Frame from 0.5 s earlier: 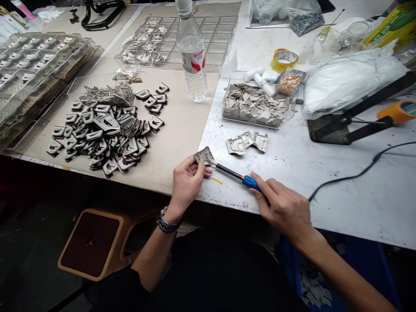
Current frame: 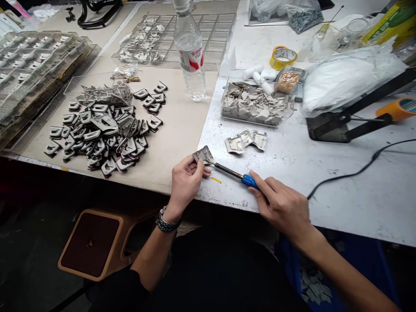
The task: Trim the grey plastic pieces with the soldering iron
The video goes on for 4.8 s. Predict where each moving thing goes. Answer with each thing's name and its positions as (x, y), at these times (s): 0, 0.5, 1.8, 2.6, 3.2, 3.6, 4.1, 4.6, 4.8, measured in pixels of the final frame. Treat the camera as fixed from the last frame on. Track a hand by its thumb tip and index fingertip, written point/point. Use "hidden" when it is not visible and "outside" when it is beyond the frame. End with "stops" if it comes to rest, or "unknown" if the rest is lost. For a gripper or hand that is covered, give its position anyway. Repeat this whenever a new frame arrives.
blue-handled soldering iron: (245, 179) (245, 179) (245, 177) (310, 104) (317, 109) (307, 109) (322, 106) (294, 65) (271, 63)
grey plastic piece: (203, 156) (203, 156) (202, 155) (230, 149) stops
grey plastic piece: (154, 107) (154, 107) (154, 107) (154, 107) (154, 107) (154, 102) (154, 94) (218, 106) (212, 111)
left hand: (207, 158)/(209, 157) (206, 157)/(208, 158) (205, 156)/(206, 160) (232, 143)/(231, 138) (175, 123)/(179, 120) (154, 92)/(148, 88) (161, 98)/(155, 92) (224, 112)/(227, 97) (216, 117)/(217, 102)
right hand: (254, 187)/(251, 171) (254, 186)/(251, 171) (253, 186)/(250, 170) (316, 107)/(288, 117) (315, 117)/(297, 116) (311, 119)/(293, 120) (327, 110)/(301, 125) (267, 89)/(277, 94) (254, 92)/(264, 89)

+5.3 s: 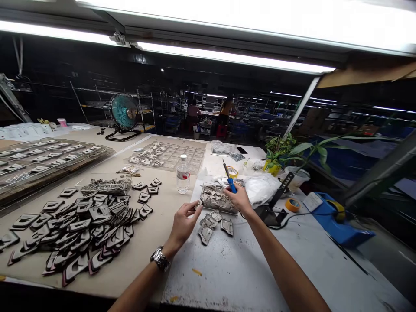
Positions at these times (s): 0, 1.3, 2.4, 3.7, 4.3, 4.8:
blue-handled soldering iron: (231, 181) (239, 201) (234, 203) stops
grey plastic piece: (197, 206) (223, 213) (223, 215) (221, 217) (224, 216) (224, 214)
left hand: (203, 207)/(202, 200) (220, 206)/(226, 209) (228, 221)/(229, 212) (228, 213)/(228, 216) (227, 212)/(225, 216) (226, 212)/(222, 218)
right hand: (223, 190)/(227, 191) (230, 207)/(233, 210) (228, 209)/(230, 213) (224, 213)/(228, 215) (228, 209)/(230, 211) (228, 210)/(229, 212)

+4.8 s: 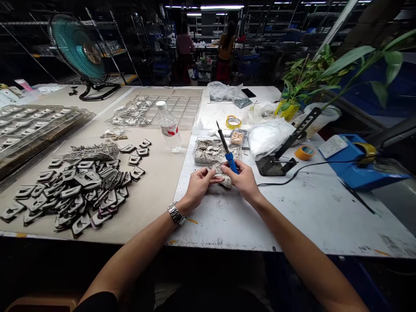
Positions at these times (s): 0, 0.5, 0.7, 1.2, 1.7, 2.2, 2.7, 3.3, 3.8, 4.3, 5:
blue-handled soldering iron: (229, 157) (221, 201) (221, 204) (219, 206) (214, 206) (220, 204) (213, 211) (210, 214) stops
grey plastic piece: (218, 171) (173, 205) (175, 205) (172, 210) (173, 208) (177, 204) stops
left hand: (219, 168)/(216, 175) (178, 204)/(178, 206) (180, 203)/(178, 207) (178, 205)/(177, 211) (180, 209)/(176, 209) (184, 205)/(178, 208) (180, 203)/(178, 206) (180, 203)/(180, 209) (179, 203)/(180, 208) (179, 204)/(180, 209) (180, 202)/(180, 204)
right hand: (221, 166)/(224, 167) (226, 212)/(225, 202) (225, 214)/(223, 203) (225, 215)/(222, 199) (222, 217)/(218, 203) (227, 216)/(223, 204) (222, 220)/(215, 208) stops

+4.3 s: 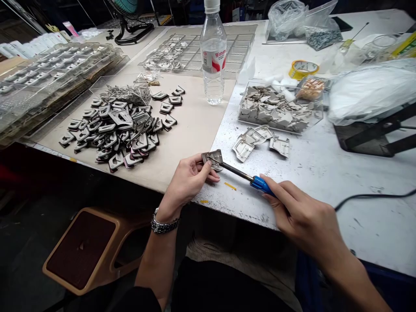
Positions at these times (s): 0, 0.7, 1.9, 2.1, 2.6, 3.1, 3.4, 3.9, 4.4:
right hand: (271, 193)/(263, 175) (273, 195)/(265, 175) (276, 195)/(266, 175) (276, 197)/(266, 177) (277, 199)/(267, 180) stops

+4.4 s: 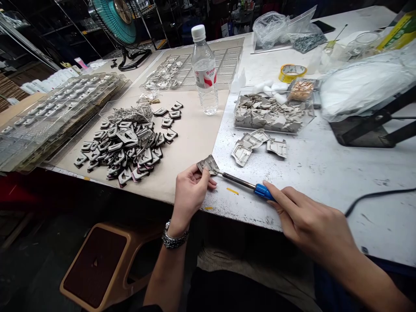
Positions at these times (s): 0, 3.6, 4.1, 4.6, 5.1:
blue-handled soldering iron: (259, 190) hidden hidden (407, 178) (414, 179)
grey plastic piece: (209, 166) (227, 152) stops

